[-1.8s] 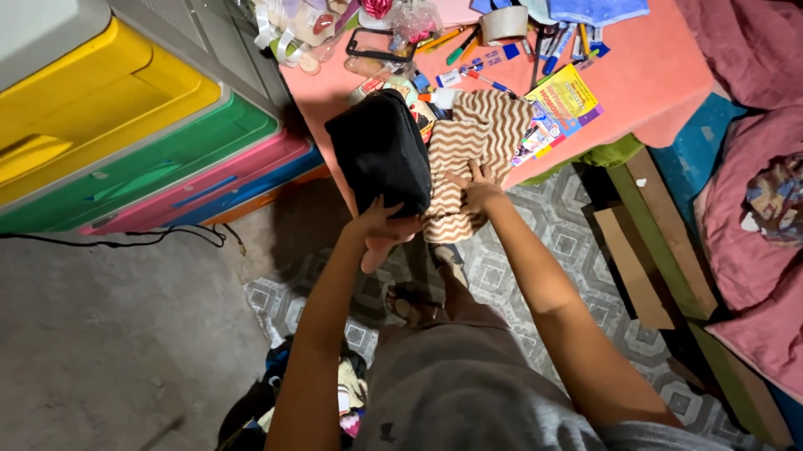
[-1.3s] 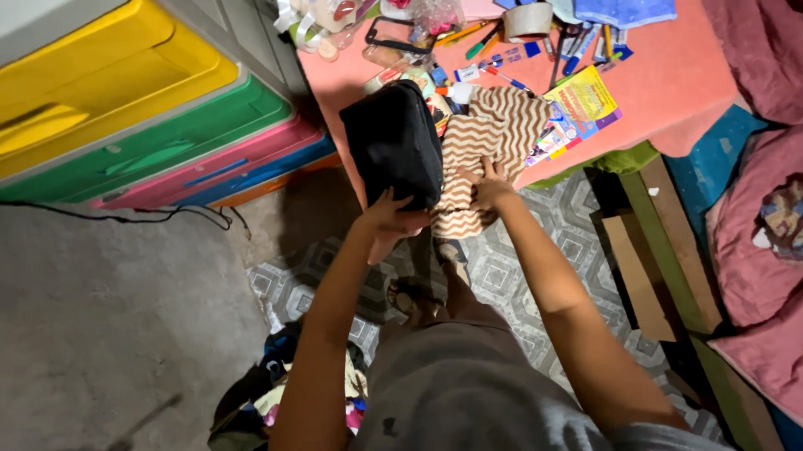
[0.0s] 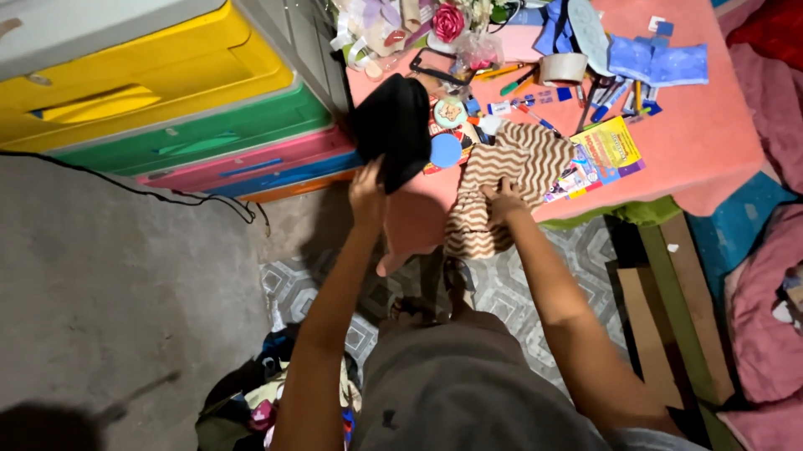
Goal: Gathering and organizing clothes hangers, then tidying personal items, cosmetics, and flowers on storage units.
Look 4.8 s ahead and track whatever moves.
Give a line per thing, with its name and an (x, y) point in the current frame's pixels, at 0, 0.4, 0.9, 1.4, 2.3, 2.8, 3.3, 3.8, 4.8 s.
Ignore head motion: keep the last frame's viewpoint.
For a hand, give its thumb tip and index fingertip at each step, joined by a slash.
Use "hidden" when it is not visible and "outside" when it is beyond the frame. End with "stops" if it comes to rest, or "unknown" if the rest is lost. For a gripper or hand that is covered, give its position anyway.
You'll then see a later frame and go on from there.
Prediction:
black zippered pouch: (394, 129) (389, 134) (418, 154) (432, 152) (356, 136) (229, 111) (150, 100) outside outside
left hand: (384, 182)/(382, 155) (350, 172)/(351, 141) (401, 208)/(389, 175) (450, 225)/(453, 176) (313, 151)/(327, 124) (161, 147)/(160, 108) (95, 156)/(73, 128) outside outside
right hand: (487, 232)/(481, 190) (488, 235)/(480, 192) (486, 236)/(480, 193) (485, 232)/(477, 192) (485, 225)/(472, 192) (389, 114)/(388, 78) (203, 46)/(203, 32) outside outside

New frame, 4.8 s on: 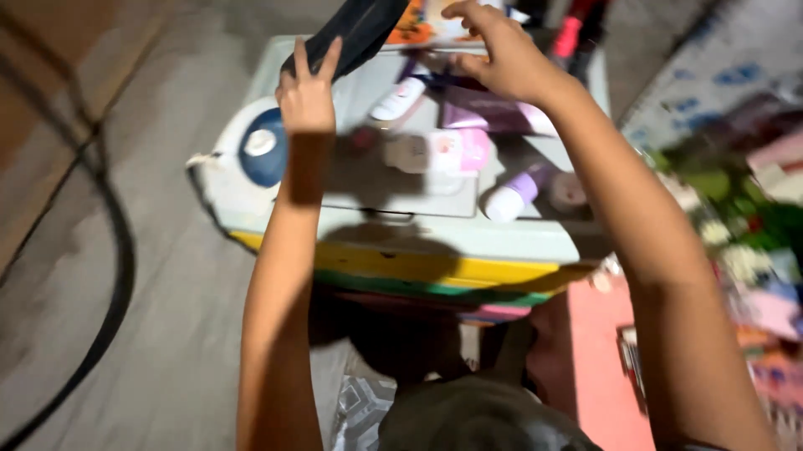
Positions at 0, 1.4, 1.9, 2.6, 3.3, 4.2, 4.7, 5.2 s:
black zippered pouch: (354, 31) (345, 67) stops
brown zigzag striped cloth: outside outside outside outside outside (663, 443) outside outside
round blue jar: (667, 383) (667, 383) (667, 383) (667, 383) (667, 383) (667, 383) (641, 380) (699, 348)
mint green round scalp brush: (670, 344) (670, 344) (670, 344) (670, 344) hidden (672, 343) (643, 350) (644, 346)
white and pink lotion bottle: (439, 152) (467, 137) (484, 136) (457, 144) stops
large purple cosmetic tube: (498, 113) (501, 103) (486, 97) (503, 90) stops
left hand: (314, 89)/(334, 37) (464, 113)/(441, 84) (483, 161)/(473, 90) (529, 144)/(533, 94) (744, 369)/(795, 357) (628, 377)/(678, 358) (615, 357)/(652, 346) (620, 367)/(659, 329)
right hand: (454, 59)/(449, 14) (535, 140)/(546, 93) (519, 120)/(530, 81) (595, 173)/(614, 137) outside (665, 428)/(677, 432) (629, 394)/(660, 369) (676, 361)/(716, 319)

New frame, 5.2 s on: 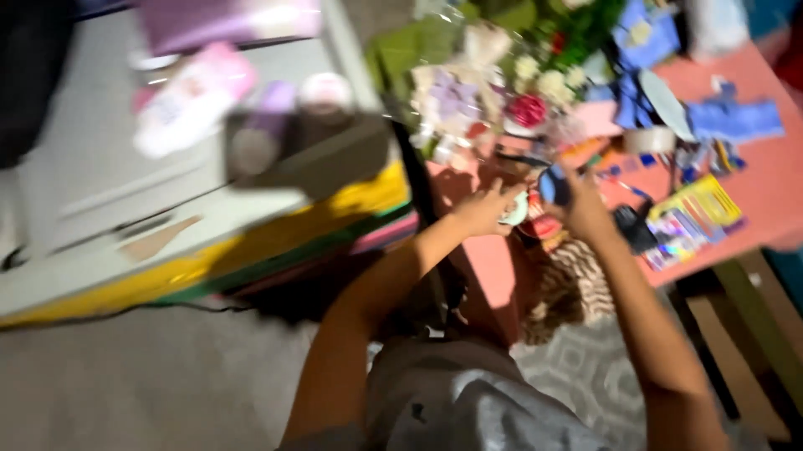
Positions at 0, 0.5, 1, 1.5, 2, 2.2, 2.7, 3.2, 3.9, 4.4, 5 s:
round blue jar: (553, 188) (197, 128) (92, 103) (224, 6) stops
mint green round scalp brush: (513, 208) (104, 162) (77, 143) (58, 174) (58, 174) (58, 174) (58, 174) (58, 174) (58, 174) (39, 132) (46, 66)
red and black English dictionary: (540, 219) (540, 219) (540, 219) (540, 219) (540, 219) (524, 230) (515, 229) (535, 236) (338, 178) (178, 253) (109, 133)
left hand: (505, 234)/(522, 185) (175, 186)/(98, 137) (125, 159)/(64, 130) (403, 113)/(410, 44) (533, 196)/(539, 175) (496, 221)/(495, 204) (506, 219)/(500, 208) (522, 228)/(531, 210) (226, 182)/(189, 139) (37, 161)/(70, 166) (46, 136)/(58, 127)
right hand: (541, 208)/(556, 156) (222, 159)/(161, 92) (119, 135)/(94, 109) (442, 104)/(432, 48) (597, 198)/(609, 168) (554, 234)/(570, 231) (539, 248)/(554, 226) (545, 249)/(548, 223) (414, 149)/(410, 135) (207, 225)/(216, 218) (147, 125)/(139, 123)

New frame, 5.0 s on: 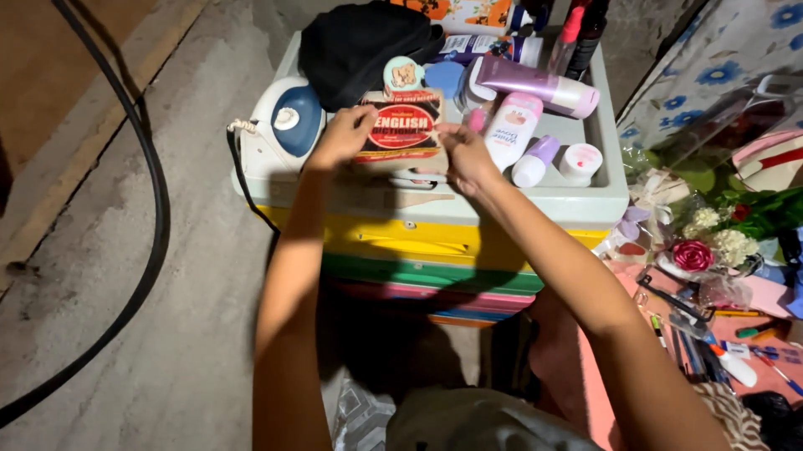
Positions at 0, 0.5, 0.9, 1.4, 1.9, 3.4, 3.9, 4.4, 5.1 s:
mint green round scalp brush: (403, 74) (403, 74) (412, 75) (456, 73) (467, 34) (561, 95) stops
red and black English dictionary: (400, 128) (411, 133) (427, 133) (445, 119) stops
left hand: (375, 112)/(375, 111) (400, 129)/(391, 106) (421, 88)/(397, 59) (450, 83)/(456, 53) (471, 70)/(472, 26) outside (716, 365)/(746, 355) (716, 383)/(739, 377) (797, 320)/outside
right hand: (441, 132)/(434, 129) (413, 165)/(422, 134) (417, 184)/(412, 144) (423, 184)/(422, 147) (420, 182)/(422, 146) unknown

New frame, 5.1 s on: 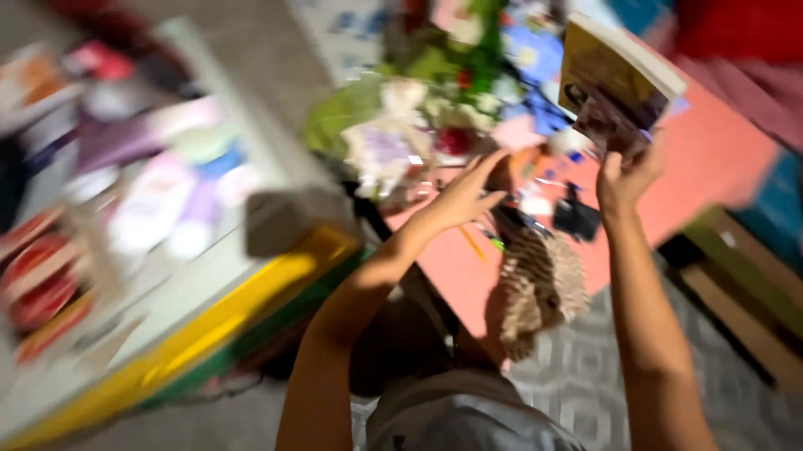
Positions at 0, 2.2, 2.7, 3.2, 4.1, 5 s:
yellow book with small cartoon booklet: (617, 85) (44, 312) hidden hidden hidden hidden
roll of packing tape: (583, 146) (583, 146) (583, 146) (583, 146) (589, 178) (589, 175)
right hand: (616, 151)/(627, 141) (196, 330)/(147, 315) (554, 185)/(547, 151) (625, 210)/(623, 190) (602, 163)/(610, 173) (531, 210)/(526, 194)

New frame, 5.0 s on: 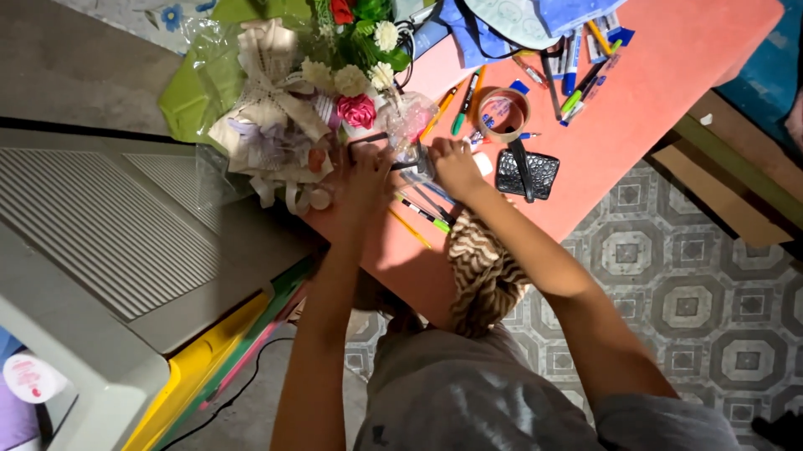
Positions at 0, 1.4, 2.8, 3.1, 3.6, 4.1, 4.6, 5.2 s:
brown zigzag striped cloth: (486, 273) (486, 273) (486, 273) (486, 273) (486, 273) (486, 273) (479, 265) (474, 257)
clear phone case with black rim: (383, 153) (391, 172) (389, 162) (392, 162) (389, 165) (385, 169) (379, 175) (379, 175)
green vase of white flowers: hidden hidden outside outside outside (633, 67) (624, 86) (636, 82)
left hand: (393, 190)/(391, 151) (394, 195)/(399, 163) outside outside outside (643, 119)/(638, 102) (628, 130)/(634, 108) (631, 130)/(636, 107)
right hand: (437, 167)/(429, 148) (434, 171)/(431, 149) (431, 178)/(430, 140) (434, 170)/(433, 139) (429, 175)/(429, 143) (529, 213)/(530, 191) (503, 234)/(509, 207) (474, 249)/(470, 222)

